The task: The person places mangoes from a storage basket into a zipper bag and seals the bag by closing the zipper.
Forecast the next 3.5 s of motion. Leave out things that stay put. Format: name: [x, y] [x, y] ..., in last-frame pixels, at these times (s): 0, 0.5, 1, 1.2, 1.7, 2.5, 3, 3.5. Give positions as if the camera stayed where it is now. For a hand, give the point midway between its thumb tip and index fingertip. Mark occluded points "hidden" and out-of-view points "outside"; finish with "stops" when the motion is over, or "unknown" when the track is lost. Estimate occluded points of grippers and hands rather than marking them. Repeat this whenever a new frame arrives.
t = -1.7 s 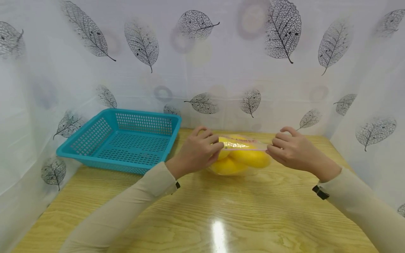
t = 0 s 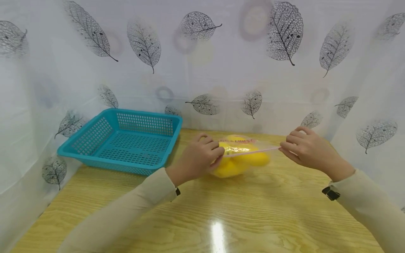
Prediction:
clear zipper bag of mangoes: [239, 156] [238, 155] [237, 159] [238, 161] [242, 167] [251, 170] [256, 167] [268, 151]
left hand: [220, 157] [234, 169] [251, 175] [257, 179] [257, 181] [211, 161] [217, 160] [231, 145]
right hand: [282, 149] [287, 139] [280, 155] [275, 158] [280, 160] [285, 159] [286, 155] [299, 141]

